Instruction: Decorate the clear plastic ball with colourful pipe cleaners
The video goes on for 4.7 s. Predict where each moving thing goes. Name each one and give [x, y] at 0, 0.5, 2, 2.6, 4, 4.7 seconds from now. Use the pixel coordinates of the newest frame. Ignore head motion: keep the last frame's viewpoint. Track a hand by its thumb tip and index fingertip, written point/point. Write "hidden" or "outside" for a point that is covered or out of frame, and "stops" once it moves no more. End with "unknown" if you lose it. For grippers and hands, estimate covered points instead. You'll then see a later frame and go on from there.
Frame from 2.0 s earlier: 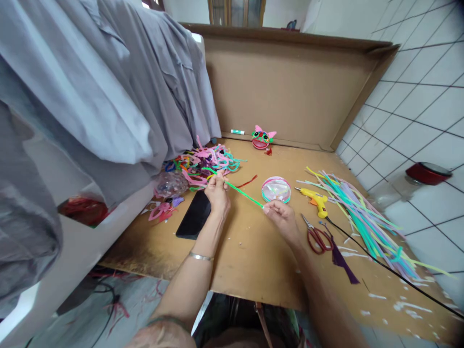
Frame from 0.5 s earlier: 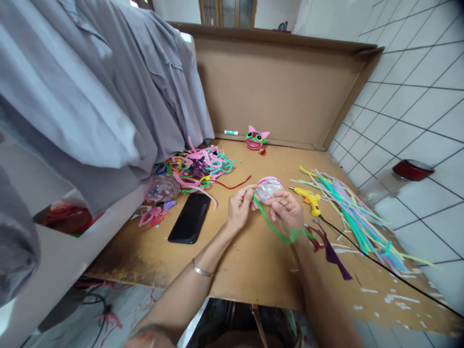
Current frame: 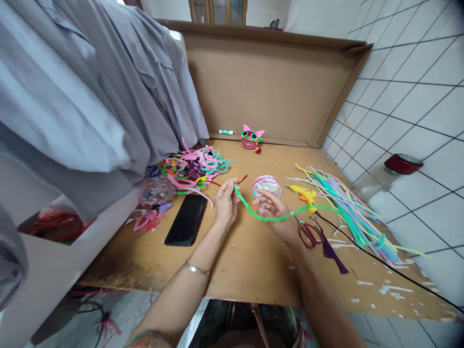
green pipe cleaner: [279, 219] [278, 202] [249, 219] [259, 232] [268, 236] [253, 219]
left hand: [234, 181]/[237, 182] [238, 182]/[241, 182] [248, 187]/[252, 190] [260, 198]/[259, 199] [255, 196]/[259, 204] [235, 178]/[236, 184]
right hand: [258, 211]/[256, 195] [290, 193]/[279, 195] [258, 214]/[254, 213] [259, 206]/[254, 211] [258, 207]/[253, 217] [253, 209]/[250, 219]

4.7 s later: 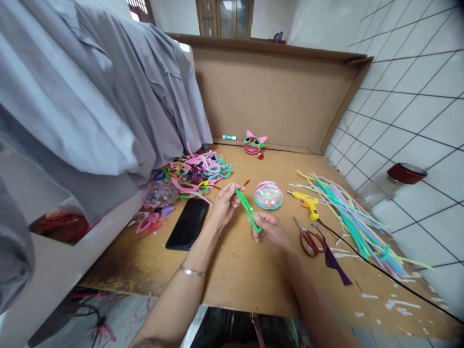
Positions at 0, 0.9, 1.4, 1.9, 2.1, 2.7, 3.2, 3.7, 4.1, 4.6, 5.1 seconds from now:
green pipe cleaner: [254, 225] [254, 230] [265, 229] [261, 228] [261, 228] [262, 232] [259, 231] [261, 235] [259, 232] [262, 234] [263, 232]
left hand: [237, 183]/[238, 189] [240, 186]/[241, 190] [257, 206]/[257, 204] [260, 209]/[261, 210] stops
right hand: [254, 215]/[252, 225] [253, 215]/[253, 218] [268, 210]/[266, 214] [266, 212]/[260, 214] [266, 213]/[259, 214] [265, 211]/[262, 212] [265, 214]/[259, 214] [266, 211]/[262, 214] [267, 213]/[261, 215] [266, 211]/[263, 216] [264, 210]/[263, 215]

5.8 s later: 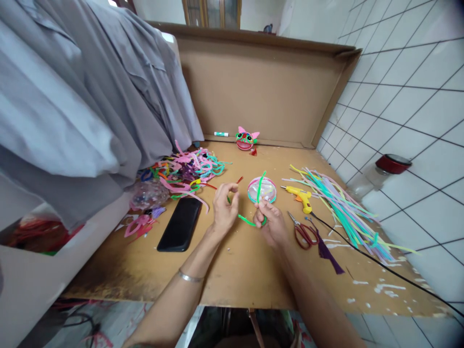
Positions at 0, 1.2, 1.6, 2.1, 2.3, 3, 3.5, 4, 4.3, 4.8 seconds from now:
left hand: [239, 192]/[238, 194] [250, 204]/[255, 207] [249, 207]/[250, 213] [251, 204]/[246, 211] [250, 204]/[248, 211] [250, 209]/[252, 211] [255, 211]/[253, 214] [254, 208]/[254, 211] [253, 211]/[253, 215] [257, 208]/[257, 211]
right hand: [260, 203]/[257, 208] [258, 204]/[255, 211] [262, 200]/[263, 214] [263, 204]/[262, 200] [258, 207]/[255, 206] [256, 208]/[252, 210] [257, 208]/[255, 211] [257, 206]/[255, 207] [257, 209]/[255, 211] [260, 204]/[259, 207]

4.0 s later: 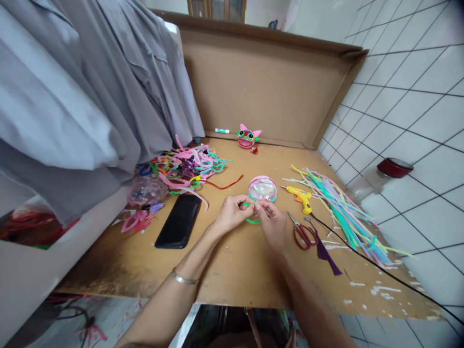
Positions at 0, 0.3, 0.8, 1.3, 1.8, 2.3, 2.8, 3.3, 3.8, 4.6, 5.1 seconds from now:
right hand: [257, 206]/[255, 207] [257, 208]/[255, 211] [260, 204]/[260, 206] [262, 205]/[257, 210] [261, 208]/[257, 213] [260, 209]/[260, 217] [262, 210]/[263, 217] [264, 209]/[264, 217] [270, 209]/[268, 215] [261, 205]/[258, 209] [263, 202]/[260, 209]

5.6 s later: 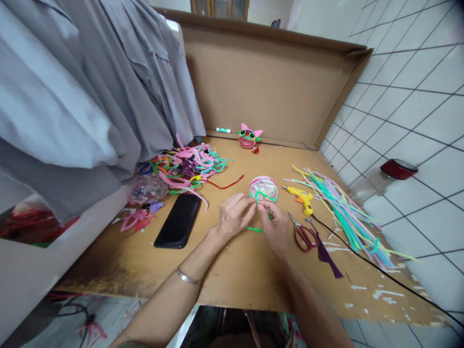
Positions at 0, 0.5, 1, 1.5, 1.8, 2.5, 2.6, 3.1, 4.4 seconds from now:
green pipe cleaner: [256, 229] [256, 229] [256, 226] [255, 226] [253, 227] [248, 235] [245, 237] [257, 202] [273, 225]
left hand: [253, 207]/[255, 205] [255, 206]/[255, 209] [256, 204]/[255, 209] [255, 206]/[254, 210] [240, 192]/[239, 200] [247, 191]/[249, 195] [242, 188]/[244, 189] [230, 180]/[230, 178] [266, 222]/[278, 206]
right hand: [261, 206]/[255, 206] [262, 206]/[255, 207] [261, 207]/[256, 208] [261, 207]/[255, 208] [261, 206]/[257, 210] [255, 206]/[251, 214] [255, 206]/[252, 214] [265, 199]/[264, 209] [292, 198]/[293, 211]

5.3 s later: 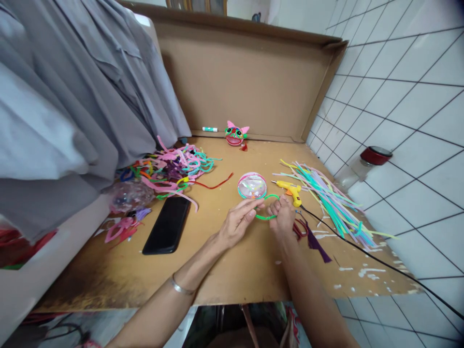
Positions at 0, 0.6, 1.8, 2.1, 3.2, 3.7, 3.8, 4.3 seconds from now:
green pipe cleaner: [262, 217] [240, 196] [226, 198] [229, 199] [228, 205] stops
left hand: [254, 213]/[264, 201] [216, 181]/[221, 190] [204, 179]/[210, 189] [208, 180]/[213, 188] [208, 185]/[211, 187] stops
right hand: [281, 190]/[283, 203] [261, 196]/[266, 196] [242, 212]/[242, 220] [244, 213]/[245, 221] [240, 217]/[236, 212] [240, 216]/[239, 217] [240, 216]/[239, 218] [244, 216]/[242, 221]

